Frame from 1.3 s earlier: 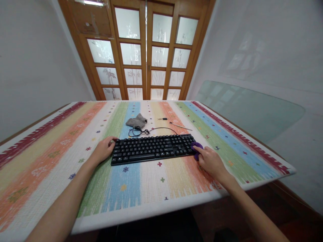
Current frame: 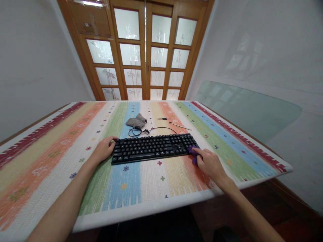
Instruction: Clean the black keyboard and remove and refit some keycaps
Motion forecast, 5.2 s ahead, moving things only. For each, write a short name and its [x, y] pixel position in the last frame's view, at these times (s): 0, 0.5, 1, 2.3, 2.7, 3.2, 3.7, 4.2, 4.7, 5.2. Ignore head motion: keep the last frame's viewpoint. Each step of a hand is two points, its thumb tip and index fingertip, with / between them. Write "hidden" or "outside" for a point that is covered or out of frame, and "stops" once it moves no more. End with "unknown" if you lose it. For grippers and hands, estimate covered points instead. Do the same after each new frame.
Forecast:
purple cloth: [193, 152] [190, 146] [193, 150] [179, 151] [172, 152] [167, 151] [163, 151] [161, 150] [156, 157] [153, 151]
right hand: [199, 155]/[191, 149] [193, 153]/[186, 146] [198, 151]/[190, 146] [184, 154]/[176, 147] [177, 156]/[169, 148] [173, 157]/[165, 150] [168, 158]/[160, 153] [165, 160]/[156, 152] [162, 163]/[154, 156] [156, 158]/[154, 160]

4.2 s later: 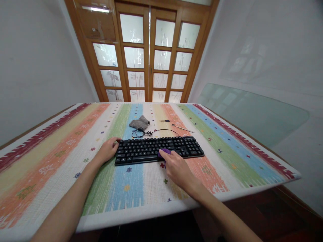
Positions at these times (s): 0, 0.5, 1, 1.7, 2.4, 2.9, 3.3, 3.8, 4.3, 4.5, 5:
purple cloth: [164, 153] [159, 159] [156, 153] [141, 154] [146, 159] [154, 161] [153, 160] [133, 163] [129, 160] [129, 163] [128, 164]
right hand: [168, 163]/[159, 154] [165, 165]/[157, 158] [159, 160]/[157, 162] [140, 164]/[140, 165] [148, 160]/[146, 163] [155, 161]/[152, 162] [153, 160]/[152, 162] [133, 162]/[133, 165] [129, 160]/[129, 162] [130, 165]/[131, 166] [129, 164]/[128, 166]

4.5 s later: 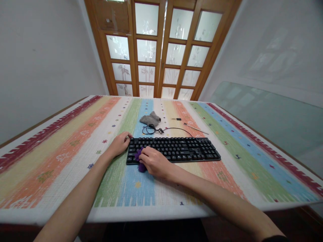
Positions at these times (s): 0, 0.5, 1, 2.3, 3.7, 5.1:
purple cloth: [140, 159] [139, 161] [139, 155] [132, 158] [139, 154] [167, 159]
right hand: [141, 161]/[141, 163] [141, 160]/[139, 162] [141, 170]/[133, 167] [132, 169]/[131, 169] [137, 170]/[137, 169] [174, 168]/[164, 165]

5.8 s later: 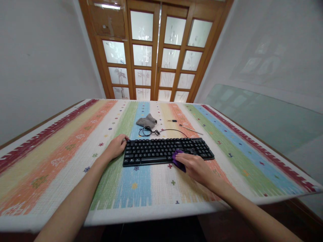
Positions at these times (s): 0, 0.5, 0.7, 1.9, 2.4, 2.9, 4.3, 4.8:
purple cloth: [177, 159] [184, 157] [186, 159] [197, 148] [187, 139] [168, 124] [160, 122] [160, 122]
black-handled wire keycap puller: [173, 121] [173, 121] [173, 121] [173, 121] [173, 121] hidden [169, 121] [166, 114]
right hand: [184, 161]/[174, 161] [191, 158]/[182, 157] [192, 156]/[185, 157] [201, 150]/[194, 150] [189, 135]/[183, 135] [169, 121]/[166, 120] [172, 121]/[171, 121] [169, 118]/[167, 117]

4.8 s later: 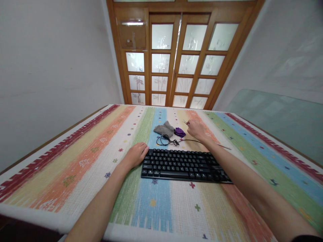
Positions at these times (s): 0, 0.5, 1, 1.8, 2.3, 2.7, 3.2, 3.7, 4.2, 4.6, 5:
black-handled wire keycap puller: [186, 123] [167, 127] hidden hidden hidden hidden hidden hidden [174, 125] [150, 139] [151, 139]
bundled black keyboard cable: [167, 141] [167, 141] [167, 141] [164, 132] [182, 141] [207, 143] [225, 142] [225, 142] [230, 145] stops
left hand: [149, 148]/[148, 152] [149, 148]/[148, 152] [149, 148]/[149, 153] [149, 148]/[149, 153] [150, 148]/[149, 152] [150, 149]/[149, 152] [150, 149]/[149, 152] [150, 148]/[149, 152] [148, 146]/[147, 152] [145, 145]/[148, 146] [150, 147]/[149, 146]
right hand: [190, 127]/[187, 126] [167, 130]/[166, 131] [193, 142]/[190, 143] [169, 136]/[169, 133] [189, 143]/[188, 142] [214, 145]/[212, 146] [232, 148]/[230, 149] [223, 134]/[223, 140] [163, 129]/[162, 132] [145, 134]/[144, 137] [145, 138]/[143, 139]

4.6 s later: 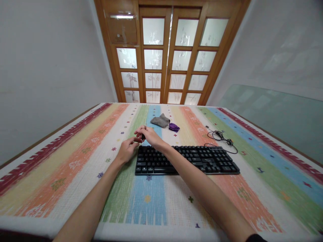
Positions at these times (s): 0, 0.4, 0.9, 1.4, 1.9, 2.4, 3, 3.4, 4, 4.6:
left hand: [139, 143]/[142, 143] [143, 145]/[142, 143] [143, 145]/[142, 143] stops
right hand: [137, 132]/[136, 134] [138, 135]/[135, 136] [140, 133]/[137, 133] [139, 134]/[142, 138] [139, 138]/[141, 141] [137, 138]/[139, 140] [140, 139]/[141, 141] [134, 141]/[138, 142] [138, 136]/[140, 138] [138, 134]/[141, 140]

